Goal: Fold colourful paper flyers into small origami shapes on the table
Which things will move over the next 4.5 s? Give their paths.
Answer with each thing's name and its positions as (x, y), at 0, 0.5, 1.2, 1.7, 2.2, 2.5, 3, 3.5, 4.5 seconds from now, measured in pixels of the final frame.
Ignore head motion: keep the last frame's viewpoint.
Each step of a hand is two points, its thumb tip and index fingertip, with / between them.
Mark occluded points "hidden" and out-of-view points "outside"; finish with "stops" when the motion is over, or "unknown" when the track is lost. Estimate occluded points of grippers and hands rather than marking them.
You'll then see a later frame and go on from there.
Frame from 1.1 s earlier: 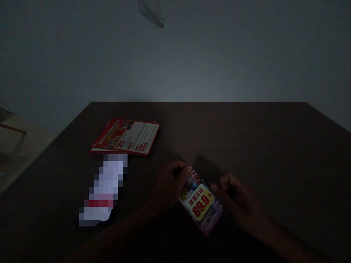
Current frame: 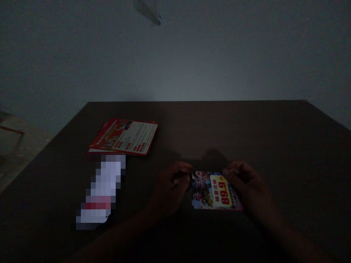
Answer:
small colourful paper flyer: (216, 191) (219, 190) (219, 192) (218, 184) (211, 175) (208, 174) (204, 172) stops
left hand: (188, 177)/(192, 171) (192, 187)/(197, 173) (194, 190)/(200, 177) (191, 183)/(197, 180) (188, 177)/(188, 179) (192, 181)/(191, 182) (189, 177)/(186, 181) (192, 194)/(196, 186) (190, 192)/(193, 186)
right hand: (223, 170)/(229, 172) (223, 170)/(229, 173) (222, 170)/(228, 172) (235, 163)/(230, 165) (230, 184)/(237, 170) (213, 193)/(213, 182) (215, 197)/(210, 199) (214, 198)/(211, 199) (215, 186)/(214, 193)

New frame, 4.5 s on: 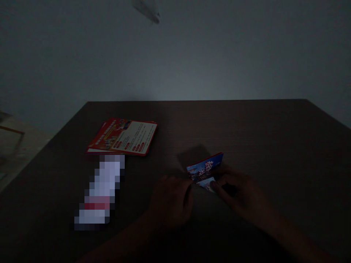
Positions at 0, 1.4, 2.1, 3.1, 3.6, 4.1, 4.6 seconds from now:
small colourful paper flyer: (205, 172) (207, 169) (208, 169) (208, 168) (208, 169) (209, 168) (208, 165)
left hand: (190, 192)/(193, 185) (212, 215)/(207, 186) (215, 217)/(207, 185) (216, 217)/(208, 184) (215, 216)/(207, 182) (216, 216)/(204, 183) (212, 217)/(209, 185)
right hand: (215, 185)/(214, 192) (214, 178)/(212, 183) (214, 176)/(214, 181) (216, 176)/(215, 182) (216, 176)/(215, 183) stops

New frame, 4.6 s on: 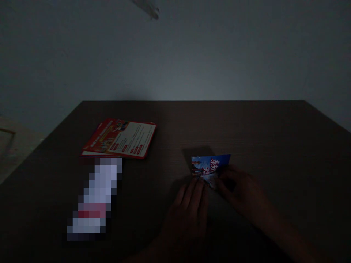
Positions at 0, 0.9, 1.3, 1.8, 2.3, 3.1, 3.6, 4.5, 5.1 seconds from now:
left hand: (214, 222)/(210, 189) (214, 223)/(211, 190) (213, 224)/(211, 189) (212, 224)/(212, 188) (213, 223)/(211, 187) (215, 225)/(211, 189) (218, 226)/(211, 189) (219, 225)/(207, 184) (219, 226)/(203, 184)

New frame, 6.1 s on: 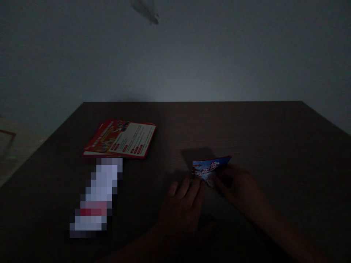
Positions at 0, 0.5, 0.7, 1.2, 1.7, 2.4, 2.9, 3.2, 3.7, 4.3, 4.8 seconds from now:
left hand: (217, 224)/(206, 185) (216, 223)/(208, 186) (215, 223)/(209, 187) (216, 223)/(211, 187) (217, 223)/(213, 189) (217, 220)/(216, 190) (217, 221)/(219, 192) (217, 221)/(222, 193) (217, 222)/(224, 194) stops
right hand: (216, 177)/(219, 186) (216, 177)/(218, 185) (216, 177)/(218, 185) (217, 177)/(219, 185) (216, 177)/(218, 186) (216, 177)/(218, 185) (216, 177)/(218, 185) (215, 177)/(219, 186) (216, 177)/(217, 185) (216, 177)/(218, 185) (217, 176)/(220, 177)

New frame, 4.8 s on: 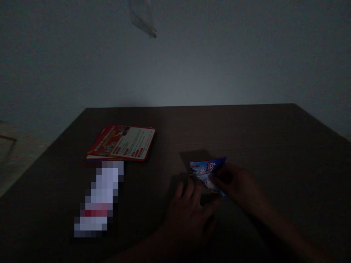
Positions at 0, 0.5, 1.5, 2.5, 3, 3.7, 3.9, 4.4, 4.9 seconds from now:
small colourful paper flyer: (208, 174) (211, 175) (215, 187) (206, 183) (204, 174) (204, 172) stops
left hand: (217, 222)/(222, 196) (216, 219)/(222, 195) (183, 176)/(189, 174) (186, 192)/(193, 185) (191, 183)/(188, 186) (191, 179)/(187, 182) stops
right hand: (215, 177)/(217, 178) (220, 171)/(218, 167) (229, 186)/(225, 172) (222, 195)/(207, 183) (212, 186)/(207, 183) (212, 181)/(213, 179) (211, 179)/(215, 182) (206, 195)/(200, 184) (201, 196)/(195, 186)

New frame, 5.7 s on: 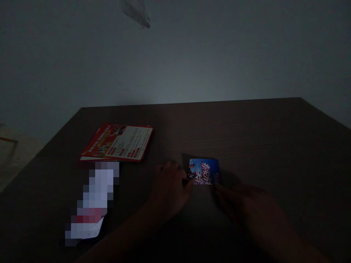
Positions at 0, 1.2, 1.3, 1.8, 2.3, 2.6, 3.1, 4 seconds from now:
left hand: (192, 180)/(186, 182) (187, 182)/(183, 176) (186, 182)/(182, 173) (188, 184)/(192, 182) (190, 182)/(194, 178) (191, 178)/(192, 180) (190, 177)/(192, 179) (210, 213)/(209, 185)
right hand: (220, 197)/(213, 189) (205, 203)/(199, 188) (206, 203)/(199, 187) (214, 193)/(205, 182) (211, 197)/(202, 190) (207, 200)/(198, 193) (213, 183)/(209, 187) (211, 176)/(210, 182)

